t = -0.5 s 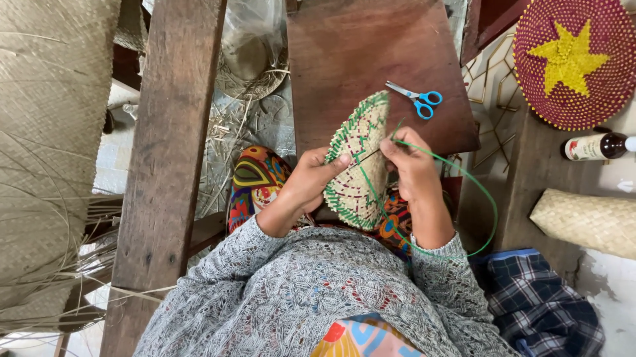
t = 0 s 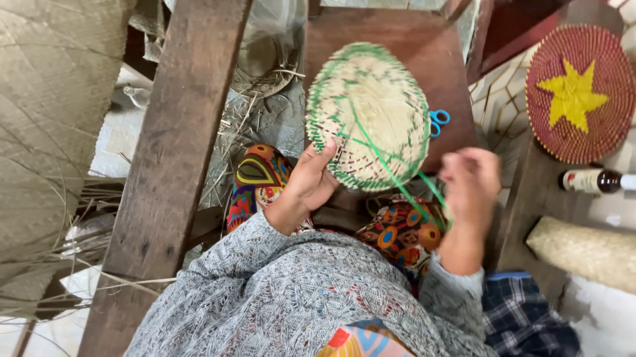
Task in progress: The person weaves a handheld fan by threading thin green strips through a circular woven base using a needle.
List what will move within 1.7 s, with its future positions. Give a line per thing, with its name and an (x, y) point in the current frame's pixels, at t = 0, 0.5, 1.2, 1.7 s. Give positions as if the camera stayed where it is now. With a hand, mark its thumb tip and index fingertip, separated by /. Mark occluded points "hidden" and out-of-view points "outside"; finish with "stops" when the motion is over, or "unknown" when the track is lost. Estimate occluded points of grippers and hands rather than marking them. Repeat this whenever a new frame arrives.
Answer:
round woven fan base with green trim: (368, 116) (357, 127) (356, 113) (358, 130)
thin green strip: (409, 195) (451, 151) (396, 132) (370, 141)
needle: (364, 164) (348, 166) hidden hidden
left hand: (334, 140)/(342, 135) (342, 150)/(341, 144) (330, 151)/(336, 151) (340, 153)/(341, 150)
right hand: (450, 157)/(461, 153) (347, 174)/(356, 175) (347, 202)/(354, 191) (349, 195)/(349, 192)

